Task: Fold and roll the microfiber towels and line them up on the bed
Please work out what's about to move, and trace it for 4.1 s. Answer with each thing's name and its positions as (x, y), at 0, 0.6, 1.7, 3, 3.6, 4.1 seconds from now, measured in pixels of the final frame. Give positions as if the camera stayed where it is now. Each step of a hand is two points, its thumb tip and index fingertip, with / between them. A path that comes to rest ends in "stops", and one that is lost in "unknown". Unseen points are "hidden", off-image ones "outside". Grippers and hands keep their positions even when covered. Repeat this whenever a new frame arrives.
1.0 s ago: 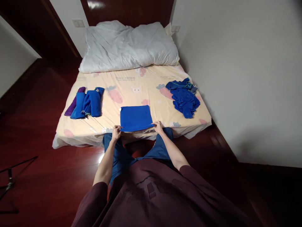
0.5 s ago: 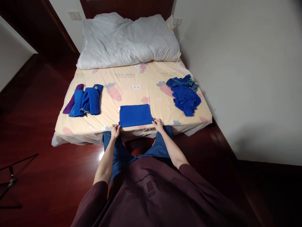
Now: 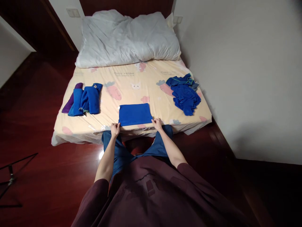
left hand: (120, 123)/(120, 127) (120, 122)/(120, 127) (126, 126)/(127, 119) (120, 123)/(120, 124) stops
right hand: (152, 119)/(152, 122) (152, 119)/(152, 122) (145, 123)/(143, 118) (152, 118)/(152, 122) stops

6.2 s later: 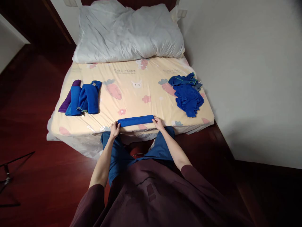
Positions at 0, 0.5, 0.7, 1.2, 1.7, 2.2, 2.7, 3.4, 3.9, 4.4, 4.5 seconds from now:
blue microfiber towel: (136, 120) (135, 120) (136, 120) (136, 120) (136, 120) (136, 122) (136, 120) (105, 98) stops
left hand: (120, 123)/(119, 122) (119, 122)/(118, 121) (119, 122)/(118, 121) (132, 128)/(132, 120) (129, 125)/(126, 117) (127, 125)/(126, 121) (128, 125)/(126, 122) (108, 112)/(104, 107) (105, 110)/(101, 104) (106, 108)/(100, 104) (106, 108)/(98, 104)
right hand: (152, 119)/(152, 119) (151, 118)/(153, 119) (151, 118)/(154, 120) (135, 124)/(134, 118) (144, 123)/(145, 116) (145, 123)/(147, 124) unknown

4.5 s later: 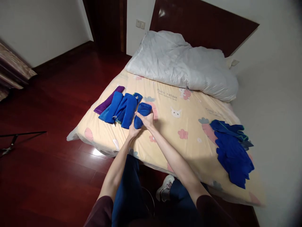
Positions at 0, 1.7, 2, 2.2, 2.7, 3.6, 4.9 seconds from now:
blue microfiber towel: (234, 158) (234, 158) (238, 152) (239, 153) (218, 156) (190, 174) (167, 183)

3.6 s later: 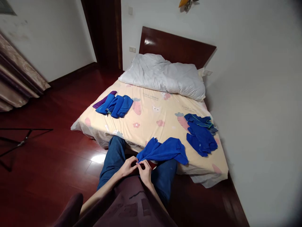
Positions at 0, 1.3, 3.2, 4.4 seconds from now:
blue microfiber towel: (164, 151) (144, 153) (118, 152) (147, 154)
left hand: (138, 164)/(138, 163) (106, 144)/(107, 143) (72, 123)/(74, 117) (111, 120)/(109, 119)
right hand: (138, 162)/(138, 164) (149, 167)/(144, 163) (185, 155)/(183, 154) (208, 152)/(208, 152)

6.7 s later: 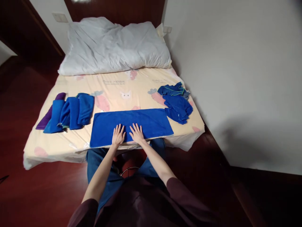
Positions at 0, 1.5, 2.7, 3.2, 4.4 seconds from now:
left hand: (125, 133)/(124, 126) (131, 126)/(130, 120) (104, 119)/(99, 115) (103, 125)/(99, 120) (101, 136)/(100, 130)
right hand: (130, 132)/(131, 125) (131, 124)/(130, 118) (166, 107)/(166, 105) (162, 113)/(164, 109) (168, 128)/(168, 122)

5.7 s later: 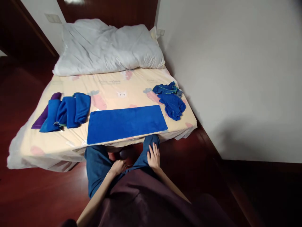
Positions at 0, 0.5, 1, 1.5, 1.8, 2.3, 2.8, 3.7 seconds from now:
left hand: (127, 161)/(129, 161) (135, 148)/(138, 148) (134, 137)/(135, 137) (132, 135)/(133, 133) (131, 136)/(133, 134) (130, 137)/(132, 134) stops
right hand: (148, 152)/(149, 146) (147, 153)/(144, 150) (147, 153)/(143, 151) (147, 153)/(144, 150) (147, 153)/(144, 150) (138, 121)/(136, 122) (128, 111)/(128, 109) (125, 107)/(126, 104)

